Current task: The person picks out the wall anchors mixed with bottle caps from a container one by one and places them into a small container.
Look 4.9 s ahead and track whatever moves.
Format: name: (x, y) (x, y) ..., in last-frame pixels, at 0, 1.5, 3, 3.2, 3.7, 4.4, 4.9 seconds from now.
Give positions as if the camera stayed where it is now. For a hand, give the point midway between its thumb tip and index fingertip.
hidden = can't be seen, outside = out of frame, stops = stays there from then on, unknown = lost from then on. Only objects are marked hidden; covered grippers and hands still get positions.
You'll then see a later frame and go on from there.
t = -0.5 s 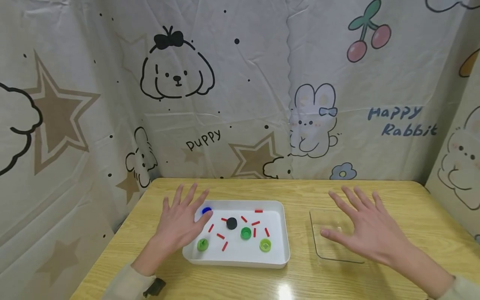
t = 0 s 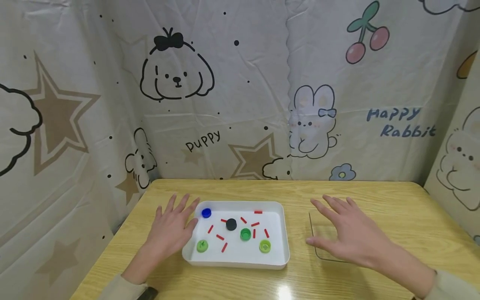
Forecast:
left hand: (199, 206) (192, 219) (195, 223) stops
right hand: (307, 216) (274, 223) (269, 228) (268, 229) (266, 232) stops

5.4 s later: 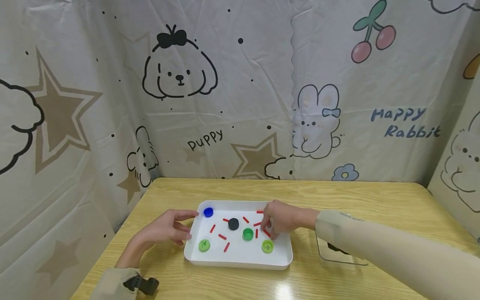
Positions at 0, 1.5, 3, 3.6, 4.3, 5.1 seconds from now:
red wall anchor: (268, 233) (260, 220) (314, 208) (327, 213) (327, 219) (327, 219)
right hand: (265, 232) (260, 220) (312, 207) (324, 213) (324, 218) (323, 219)

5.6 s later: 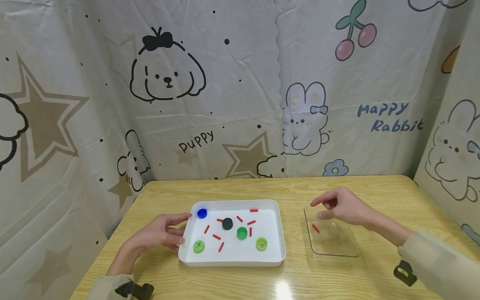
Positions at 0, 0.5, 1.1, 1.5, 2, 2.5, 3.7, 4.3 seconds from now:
right hand: (311, 209) (290, 209) (268, 213) (263, 215) (257, 221) stops

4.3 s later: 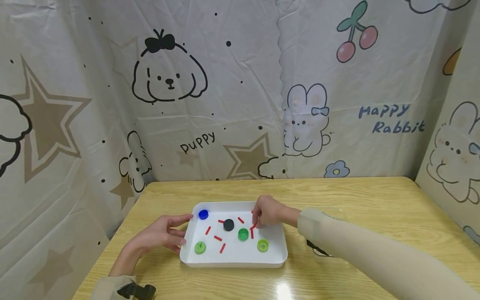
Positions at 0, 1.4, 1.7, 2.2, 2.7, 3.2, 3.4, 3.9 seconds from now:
red wall anchor: (253, 227) (251, 226) (252, 223) (256, 219) (266, 216) (280, 213) (288, 212) (309, 211)
right hand: (256, 223) (255, 222) (256, 220) (260, 217) (270, 214) (282, 211) (290, 210) (310, 210)

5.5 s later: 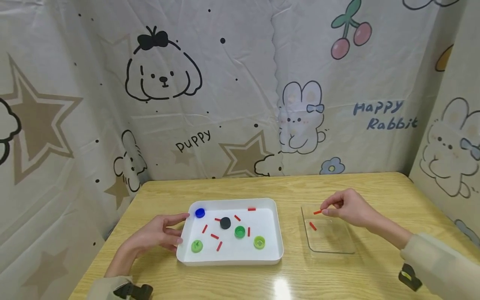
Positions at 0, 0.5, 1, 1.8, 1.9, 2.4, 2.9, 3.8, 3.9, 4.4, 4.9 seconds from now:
red wall anchor: (318, 212) (317, 219) (317, 224) stops
right hand: (319, 210) (318, 210) (309, 206) (273, 210) (270, 211) (259, 216) (253, 221) (248, 227) (248, 227) (251, 224) (251, 224)

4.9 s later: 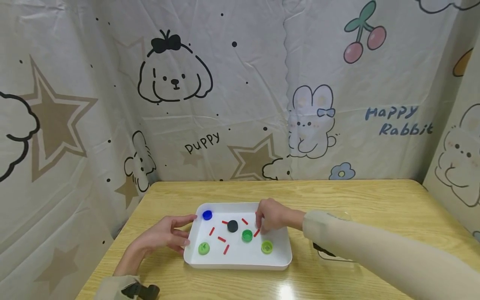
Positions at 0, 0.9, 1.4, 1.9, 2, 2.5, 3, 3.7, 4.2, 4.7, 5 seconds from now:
red wall anchor: (257, 232) (256, 231) (256, 231) (257, 232) (257, 231) (257, 232) (256, 225) (262, 214) (271, 210) (283, 205) (296, 205)
right hand: (259, 228) (258, 225) (258, 226) (258, 227) (258, 227) (258, 227) (260, 222) (266, 213) (274, 209) (285, 206) (300, 205)

